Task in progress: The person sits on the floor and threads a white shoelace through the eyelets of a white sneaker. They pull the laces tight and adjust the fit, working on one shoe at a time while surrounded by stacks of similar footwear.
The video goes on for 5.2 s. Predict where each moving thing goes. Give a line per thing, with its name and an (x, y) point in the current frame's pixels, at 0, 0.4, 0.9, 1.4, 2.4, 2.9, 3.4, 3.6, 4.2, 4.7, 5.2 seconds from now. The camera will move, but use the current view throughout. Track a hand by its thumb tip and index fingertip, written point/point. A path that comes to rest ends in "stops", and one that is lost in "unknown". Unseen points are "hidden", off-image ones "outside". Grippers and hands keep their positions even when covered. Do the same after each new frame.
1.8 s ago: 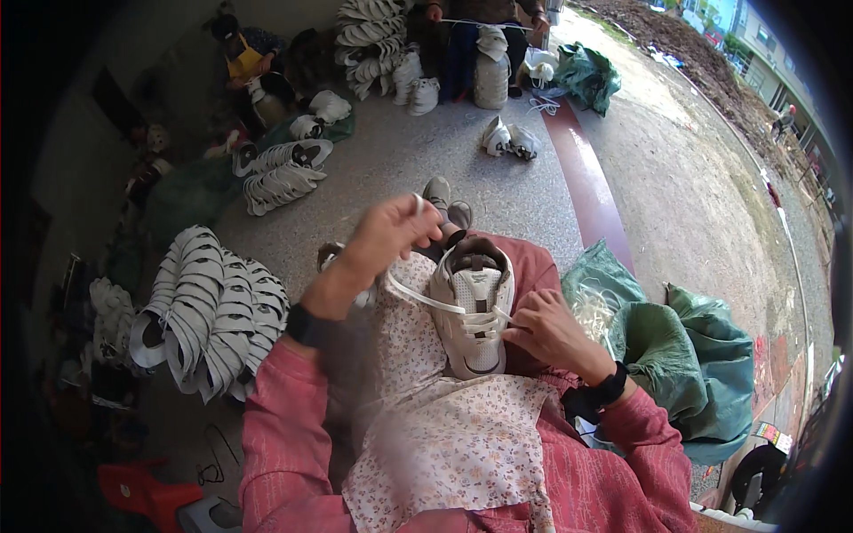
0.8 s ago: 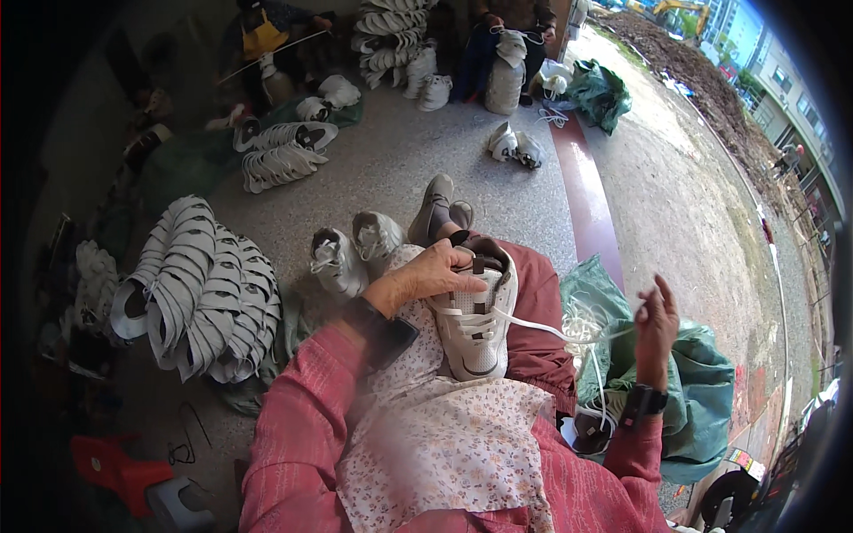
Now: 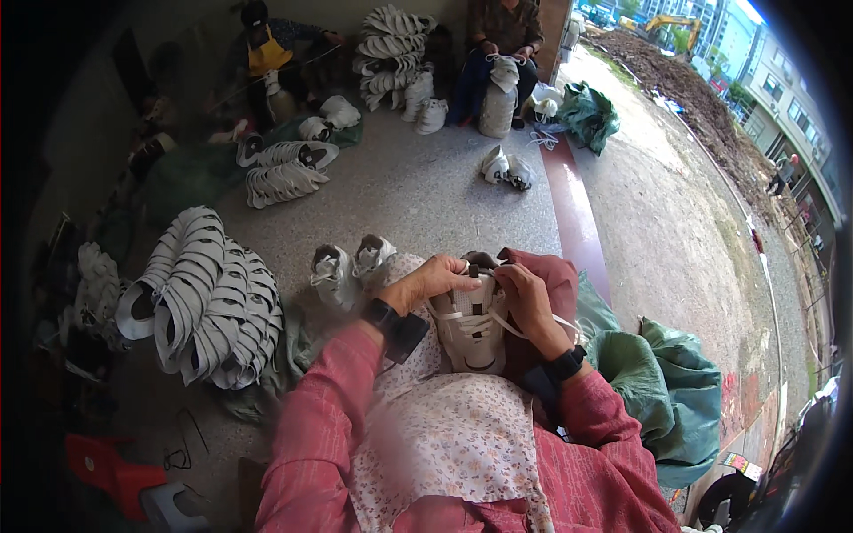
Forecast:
white sneaker with brown lining: (473, 317) (467, 314) (473, 299) (468, 302) (467, 299) (467, 300) (465, 306) stops
white shoelace: (477, 318) (472, 314) (477, 305) (473, 303) (468, 304) (467, 305) (463, 308) stops
left hand: (479, 285)/(478, 286) (475, 276)/(475, 278) (476, 271)/(475, 275) (476, 266)/(475, 270) (474, 271)/(473, 274) (475, 270)/(476, 272) (477, 270)/(478, 273) (475, 269)/(478, 273) (475, 269)/(475, 274) (463, 302)/(461, 281) (473, 292)/(462, 282)
right hand: (499, 278)/(497, 274) (494, 273)/(494, 268) (504, 273)/(502, 271) (493, 293)/(493, 286) (490, 304)/(492, 296) (490, 298)/(487, 289) (491, 300)/(482, 285) (497, 300)/(488, 288) (487, 299)/(482, 290) stops

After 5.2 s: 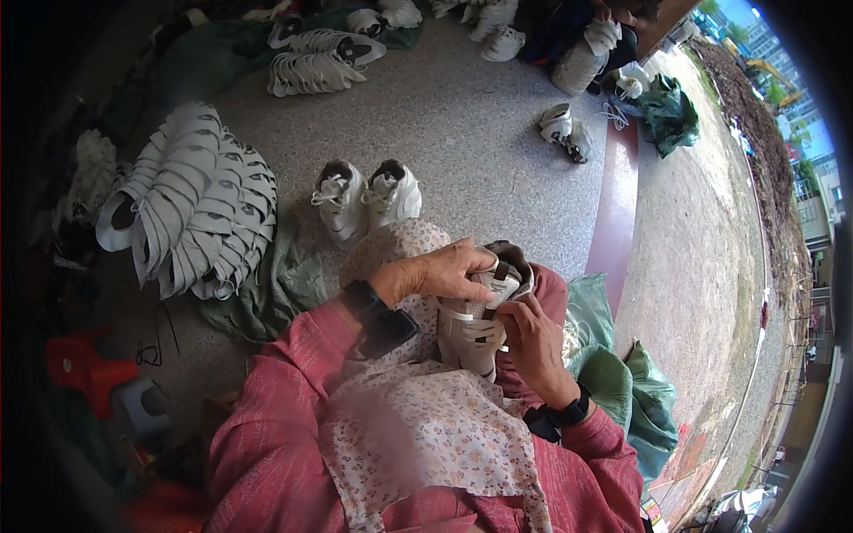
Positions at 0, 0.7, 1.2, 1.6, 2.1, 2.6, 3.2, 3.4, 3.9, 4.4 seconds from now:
white sneaker with brown lining: (477, 313) (471, 314) (484, 333) (494, 311) (488, 309) stops
white shoelace: (475, 322) (461, 312) (486, 303) (431, 292) (461, 307) (441, 312) (494, 326) (473, 321) stops
left hand: (491, 305)/(482, 281) (498, 283)/(488, 288) (482, 321)/(490, 316) (323, 240)/(328, 246) (436, 319)/(435, 300) (104, 264)/(132, 324) (500, 304)/(506, 292) (468, 307)/(471, 297) (464, 280)/(470, 260) (474, 302)/(477, 297)
right hand: (504, 319)/(502, 312) (496, 317)/(484, 296) (555, 234)/(525, 238) (537, 255)/(540, 235) (516, 279)/(509, 265) (505, 284)/(507, 277) (491, 286)/(492, 267) stops

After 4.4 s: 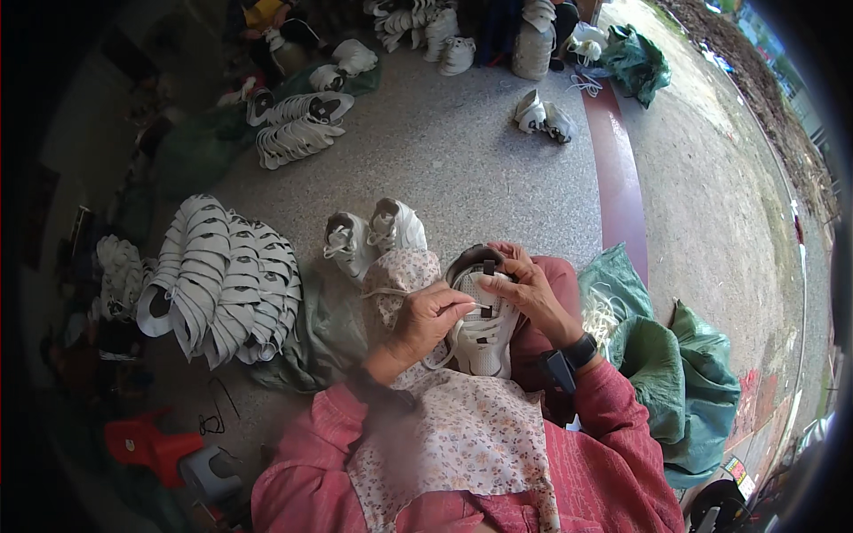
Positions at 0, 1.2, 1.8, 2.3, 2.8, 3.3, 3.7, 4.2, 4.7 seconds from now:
white shoelace: (473, 320) (478, 324) (478, 325) (481, 330) (482, 333) (492, 311) (490, 321) (498, 307) (503, 313)
left hand: (468, 307)/(470, 301) (475, 312)/(471, 306) (481, 303)/(484, 256) (476, 322)/(474, 278) (472, 323)/(481, 282) (476, 286)/(484, 289) (481, 292)/(481, 293) (484, 295)/(484, 288) (485, 293)/(486, 287)
right hand: (485, 284)/(480, 271) (490, 283)/(488, 280) (512, 297)/(514, 278) (505, 326)/(501, 310) (494, 331)/(497, 314) (596, 254)/(590, 254) (602, 280)/(596, 285) (548, 288)/(548, 283) (558, 322)/(561, 316)

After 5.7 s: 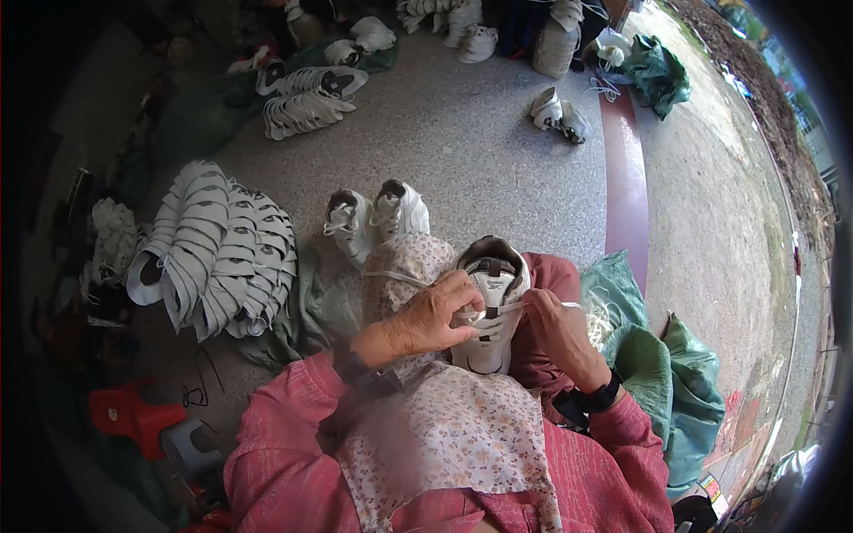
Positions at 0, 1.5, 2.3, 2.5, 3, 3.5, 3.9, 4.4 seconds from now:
white shoelace: (501, 313) (520, 314) (507, 314) (507, 317) (496, 324) (506, 317) (506, 314) (466, 279)
left hand: (475, 325)/(474, 314) (471, 290)/(479, 282) (500, 304)/(500, 295) (499, 306)/(500, 298) (499, 305)/(498, 298) (500, 310)/(503, 300) (491, 291)/(491, 287) (357, 186)/(354, 168)
right hand: (530, 312)/(528, 296) (707, 318)/(703, 318) (529, 311)/(523, 310) (521, 312)/(517, 315) (515, 311)/(517, 308) (520, 315)/(519, 288) (519, 310)/(522, 291) (525, 302)/(524, 289)

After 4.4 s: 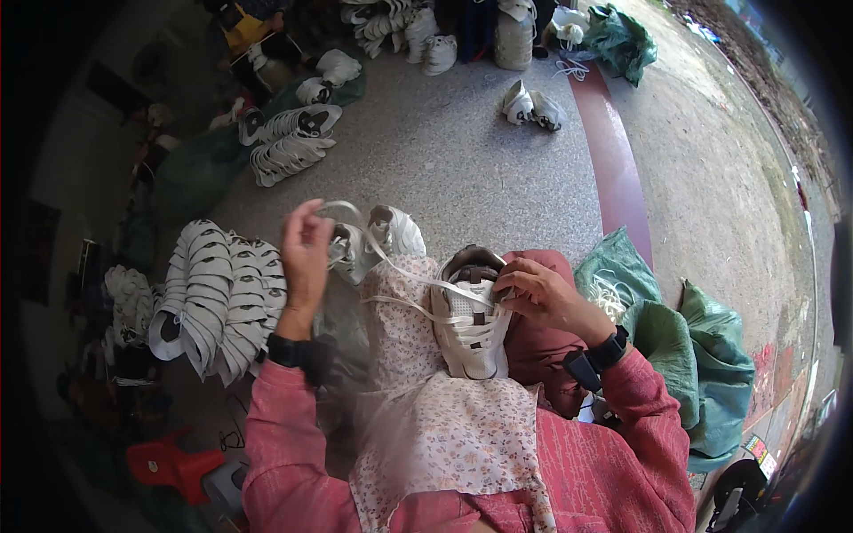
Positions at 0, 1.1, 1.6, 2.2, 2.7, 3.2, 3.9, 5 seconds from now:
white shoelace: (450, 290) (481, 327) (491, 322) (485, 323) (478, 313) (480, 306) (483, 304) (469, 317)
left hand: (330, 225)/(324, 208) (482, 314)/(488, 295) (483, 311)/(487, 303) (492, 299)/(484, 293) (482, 275)/(476, 270) (481, 303)/(495, 266) (468, 300)/(479, 277) (350, 277)/(367, 283)
right hand: (509, 302)/(505, 289) (509, 317)/(515, 309) (516, 308)/(514, 316) (531, 286)/(526, 284) (492, 306)/(500, 302) (512, 295)/(509, 290) (522, 291)/(515, 296) (611, 311)/(612, 293)

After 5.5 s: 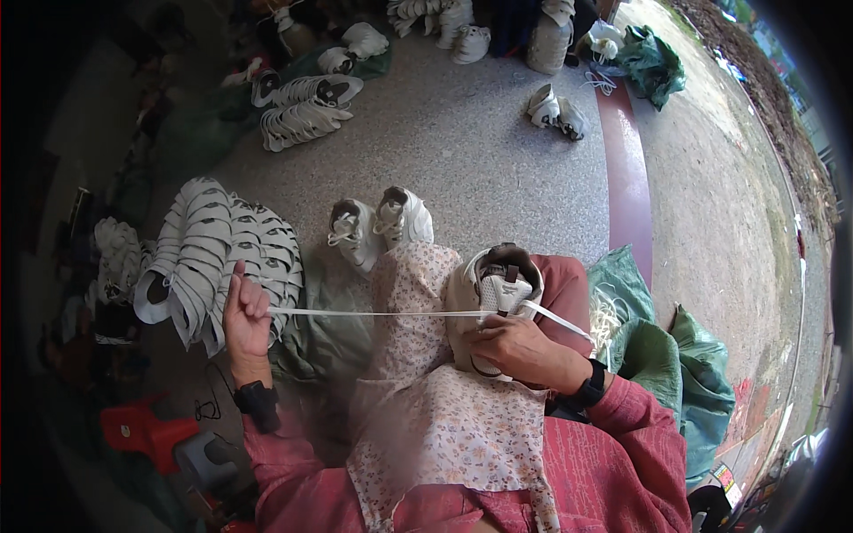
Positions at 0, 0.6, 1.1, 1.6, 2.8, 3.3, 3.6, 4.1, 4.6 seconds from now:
white shoelace: (460, 313) (477, 315) (478, 331) (469, 334) (508, 299) (529, 298) (516, 298) (507, 306) (518, 305)
left hand: (232, 276)/(245, 263) (445, 298)/(451, 293) (470, 314)/(459, 316) (461, 314)/(455, 308) (490, 332)/(485, 314) (482, 329)/(488, 315) (498, 287)/(496, 269) (495, 293)/(492, 280) (501, 298)/(504, 279)
right hand: (488, 358)/(480, 352) (502, 314)/(500, 315) (491, 313)/(490, 301) (481, 313)/(481, 306) (546, 259)/(541, 274) (699, 232)/(698, 235) (620, 235)/(608, 234) (523, 312)/(530, 281) (553, 297)/(550, 292)

